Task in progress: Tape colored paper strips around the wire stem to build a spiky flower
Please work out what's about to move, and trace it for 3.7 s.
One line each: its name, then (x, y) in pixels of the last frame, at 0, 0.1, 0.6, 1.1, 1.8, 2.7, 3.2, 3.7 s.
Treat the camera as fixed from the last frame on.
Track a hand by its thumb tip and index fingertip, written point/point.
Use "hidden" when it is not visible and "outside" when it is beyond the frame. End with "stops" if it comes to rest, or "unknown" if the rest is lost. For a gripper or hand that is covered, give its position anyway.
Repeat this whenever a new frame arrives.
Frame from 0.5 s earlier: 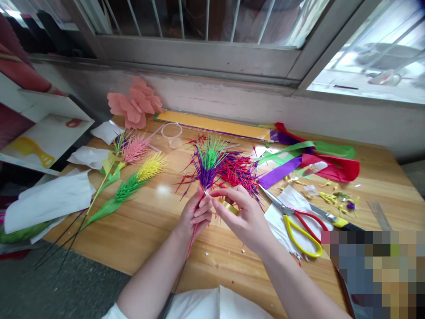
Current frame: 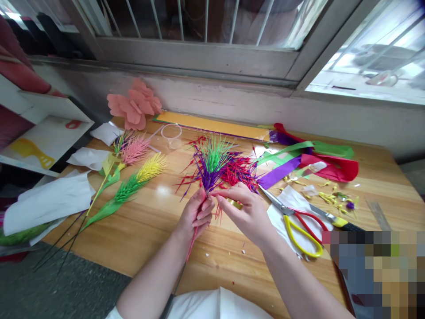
green and purple spiky paper flower on wire stem: (209, 179) (209, 179) (211, 179) (212, 180) (216, 181) stops
yellowish tape roll: (232, 206) (232, 205) (232, 205) (232, 209) (234, 212) (227, 214) (234, 214) (237, 211)
left hand: (203, 190)/(203, 208) (204, 190)/(202, 208) (206, 189)/(209, 202) (204, 190)/(210, 208) (209, 195)/(213, 207) (211, 192)/(213, 198) (216, 192)/(215, 200) (211, 190)/(214, 198)
right hand: (218, 198)/(210, 196) (218, 198)/(210, 196) (217, 197)/(210, 196) (217, 203)/(208, 198) (222, 209)/(224, 201) (218, 214)/(223, 205) (222, 218)/(231, 212) (229, 218)/(239, 213)

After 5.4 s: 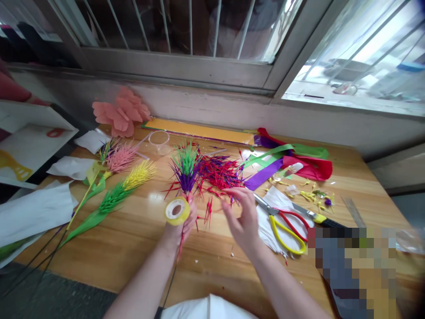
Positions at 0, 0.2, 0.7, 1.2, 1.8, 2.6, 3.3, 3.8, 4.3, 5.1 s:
green and purple spiky paper flower on wire stem: (187, 182) (186, 181) (189, 181) (195, 182) stops
yellowish tape roll: (177, 211) (166, 199) (171, 194) (177, 195) (178, 196) (180, 197) (179, 194) (180, 195) (179, 197) (181, 199)
thin purple paper spike: hidden hidden hidden hidden hidden hidden (232, 195) (208, 191) (198, 191) (197, 190)
left hand: (185, 193)/(186, 202) (184, 195)/(181, 206) (185, 191)/(186, 200) (191, 191)/(192, 203) (191, 191)/(194, 204) (194, 192)/(195, 206) (195, 193)/(201, 202) (193, 191)/(196, 213) stops
right hand: (224, 203)/(224, 193) (250, 198)/(250, 197) (237, 205)/(232, 200) (247, 201)/(248, 205) (250, 197)/(255, 204) (244, 194)/(240, 194) (233, 200)/(227, 199) (208, 197)/(210, 193) (200, 192)/(204, 191) (199, 192)/(201, 193)

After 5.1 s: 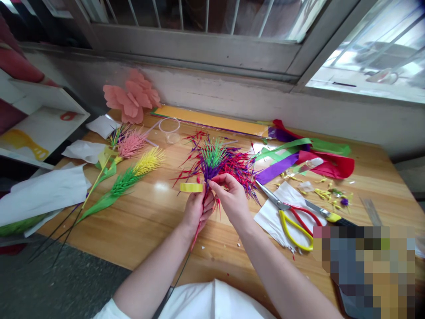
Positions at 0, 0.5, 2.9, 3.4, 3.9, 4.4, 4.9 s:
green and purple spiky paper flower on wire stem: (210, 172) (210, 172) (210, 174) (214, 176) (213, 176) (217, 178) (219, 178)
yellowish tape roll: (191, 187) (194, 189) (212, 209) (221, 212) (227, 210) (229, 206) (230, 210)
left hand: (206, 183)/(206, 200) (208, 184)/(208, 197) (207, 185)/(209, 191) (210, 186)/(214, 192) (208, 186)/(212, 194) (213, 190)/(216, 195) (215, 190)/(215, 198)
right hand: (210, 181)/(212, 182) (211, 181)/(214, 179) (219, 220)/(214, 213) (227, 227)/(229, 221) (227, 215)/(229, 205) (228, 213)/(228, 203) (229, 216)/(228, 206)

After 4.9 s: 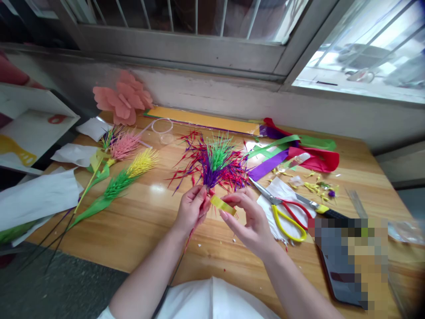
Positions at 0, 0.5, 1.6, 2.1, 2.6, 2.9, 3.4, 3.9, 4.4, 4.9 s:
green and purple spiky paper flower on wire stem: (212, 175) (212, 175) (217, 174) (213, 166) (202, 170) (196, 170) stops
yellowish tape roll: (223, 206) (223, 206) (229, 204) (197, 200) (183, 187) (178, 183) (179, 180) stops
left hand: (208, 187)/(209, 195) (207, 188)/(209, 192) (214, 189)/(211, 191) (189, 191)/(201, 195) (198, 186)/(199, 189) (193, 183)/(193, 186) (192, 181)/(195, 183) (194, 181)/(194, 182) (194, 182)/(194, 183) (197, 182)/(196, 186)
right hand: (222, 212)/(221, 202) (222, 213)/(221, 204) (225, 213)/(227, 205) (190, 205)/(190, 202) (206, 192)/(208, 177) (243, 182)/(245, 187) (226, 157)/(225, 156) (222, 161)/(220, 160) (223, 154)/(222, 150) (232, 162)/(234, 164)

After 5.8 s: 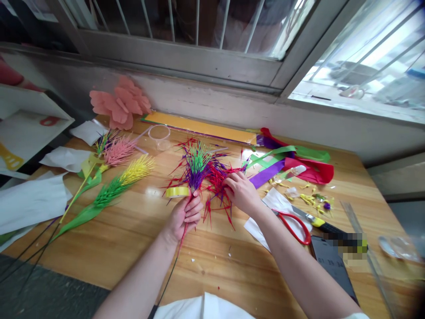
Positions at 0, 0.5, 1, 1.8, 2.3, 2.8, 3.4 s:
green and purple spiky paper flower on wire stem: (195, 178) (199, 180) (203, 181) (207, 180) stops
yellowish tape roll: (177, 191) (180, 193) (182, 195) (186, 196) (187, 197) (188, 198) (193, 204)
thin purple paper spike: hidden (218, 185) (203, 187) stops
left hand: (193, 192)/(193, 197) (196, 195)/(199, 197) (199, 197)/(201, 202) (201, 199)/(199, 209) (200, 201)/(198, 210) (202, 201)/(202, 208) (206, 200)/(202, 211)
right hand: (226, 188)/(222, 188) (220, 185)/(220, 184) (205, 189)/(208, 187) (208, 188)/(211, 189) (205, 190)/(207, 192) stops

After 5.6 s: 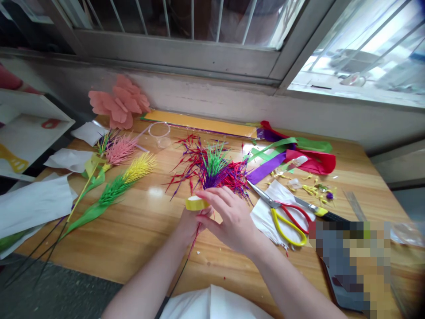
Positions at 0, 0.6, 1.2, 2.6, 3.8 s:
green and purple spiky paper flower on wire stem: hidden (211, 181) (205, 177) (208, 173) hidden
yellowish tape roll: (196, 204) (215, 210) (219, 205) (214, 204) hidden
right hand: (203, 215)/(198, 198) (222, 218)/(216, 211) (224, 213)/(221, 210) (211, 218)/(215, 209) (194, 185)/(194, 171)

